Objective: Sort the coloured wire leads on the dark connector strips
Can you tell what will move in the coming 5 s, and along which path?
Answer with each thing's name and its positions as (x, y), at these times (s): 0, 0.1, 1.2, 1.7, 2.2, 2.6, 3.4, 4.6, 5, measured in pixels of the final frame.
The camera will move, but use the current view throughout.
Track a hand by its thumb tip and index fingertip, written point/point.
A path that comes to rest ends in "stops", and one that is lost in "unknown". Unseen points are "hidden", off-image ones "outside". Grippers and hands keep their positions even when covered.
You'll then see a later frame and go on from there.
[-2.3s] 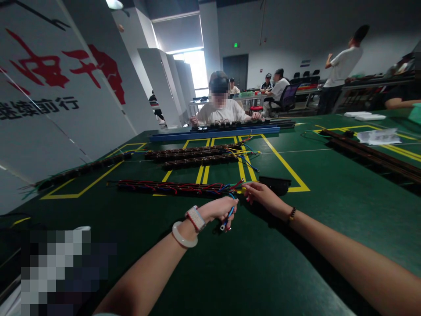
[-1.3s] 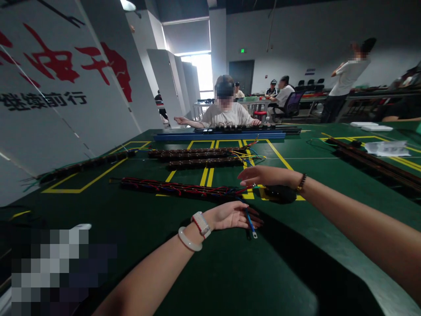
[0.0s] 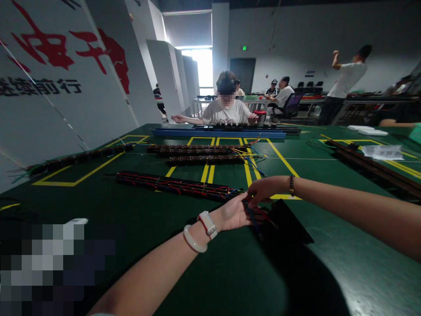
left hand: (248, 193)/(265, 205) (248, 193)/(265, 206) (252, 201)/(261, 202) (255, 199)/(265, 202) (254, 198)/(260, 202) (256, 200)/(260, 206) (255, 196)/(259, 205) (252, 199)/(257, 207) (253, 198)/(257, 206)
right hand: (250, 208)/(254, 206) (250, 208)/(257, 207) (255, 206)/(261, 207) (255, 205)/(256, 207) (256, 207)/(252, 205) (259, 209)/(262, 212) (280, 207)/(273, 200) (268, 186)/(268, 178) (270, 211)/(257, 201)

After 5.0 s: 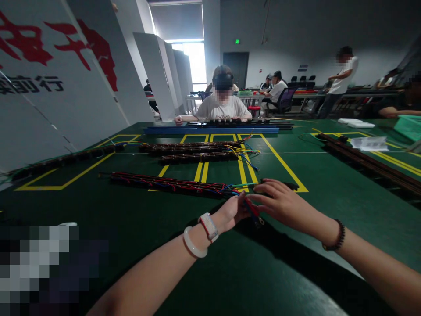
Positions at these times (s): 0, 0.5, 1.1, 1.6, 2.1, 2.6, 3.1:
left hand: (246, 194)/(250, 201) (245, 194)/(255, 201) (246, 201)/(248, 201) (244, 197)/(249, 198) (238, 191)/(245, 200) (244, 201)/(234, 210) (237, 228)/(240, 240)
right hand: (262, 205)/(249, 196) (266, 206)/(251, 200) (212, 174)/(215, 176) (231, 186)/(228, 173) (245, 188)/(245, 195) (246, 189)/(244, 195) (243, 214)/(234, 208)

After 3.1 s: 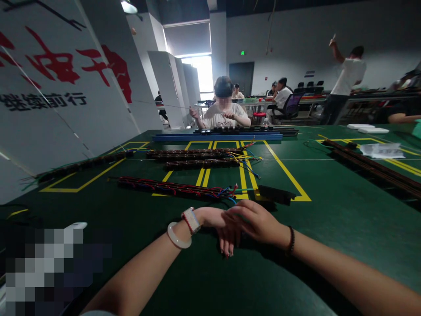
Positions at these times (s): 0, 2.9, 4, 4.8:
dark connector strip with yellow, green and blue leads: (201, 164) (201, 164) (206, 178) (183, 205)
left hand: (234, 235)/(236, 248) (246, 228)/(241, 239) (247, 211)/(241, 220) (271, 267)/(265, 280)
right hand: (237, 221)/(229, 214) (359, 209)/(363, 203) (241, 186)/(238, 185) (224, 227)/(226, 223)

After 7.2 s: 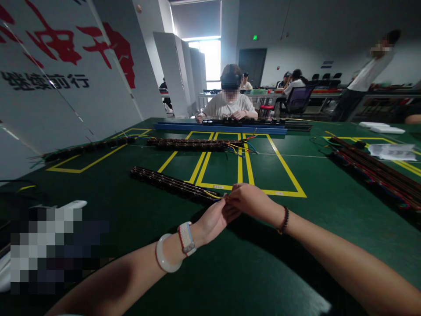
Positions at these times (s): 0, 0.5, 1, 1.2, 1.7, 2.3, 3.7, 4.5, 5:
left hand: (229, 199)/(236, 198) (229, 200)/(235, 201) (228, 198)/(234, 203) (228, 195)/(235, 204) (229, 197)/(235, 206) (231, 199)/(237, 204) (230, 201)/(234, 209) (222, 211)/(210, 220) (213, 191)/(204, 196)
right hand: (229, 200)/(232, 205) (234, 200)/(237, 201) (236, 205)/(242, 209) (238, 191)/(238, 192) (239, 191)/(237, 192) (244, 211)/(247, 214) (223, 183)/(220, 182) (236, 193)/(235, 193) (235, 196)/(235, 193)

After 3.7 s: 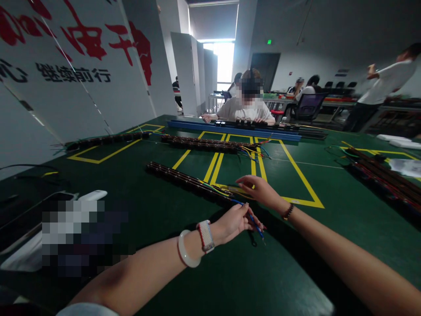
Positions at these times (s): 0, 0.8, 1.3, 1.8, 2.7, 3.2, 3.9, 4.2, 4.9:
left hand: (249, 205)/(253, 213) (240, 214)/(227, 221) (232, 192)/(222, 196) (216, 193)/(215, 189) (264, 225)/(270, 225) (245, 211)/(232, 217) (250, 204)/(257, 210) (250, 202)/(253, 204) (251, 198)/(263, 201)
right hand: (240, 185)/(237, 184) (252, 196)/(250, 196) (250, 199)/(250, 196) (251, 196)/(249, 195) (252, 198)/(247, 198) (253, 203)/(253, 210) (247, 212)/(249, 216) (250, 212)/(244, 205) (250, 214)/(248, 217)

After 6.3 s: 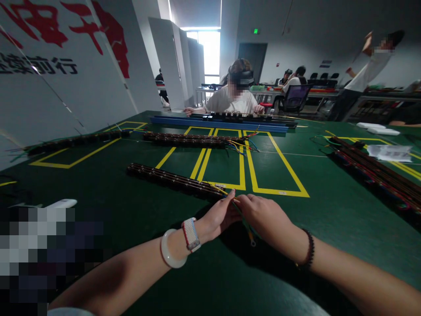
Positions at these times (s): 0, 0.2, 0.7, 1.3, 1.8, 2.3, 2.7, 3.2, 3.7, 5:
right hand: (246, 208)/(240, 203) (247, 189)/(248, 188) (243, 191)/(242, 193) (239, 187)/(237, 190) (240, 192)/(238, 194) (237, 193)/(235, 196) (239, 189)/(235, 188) (233, 186)/(229, 186) (232, 184)/(225, 181) (232, 190)/(234, 194)

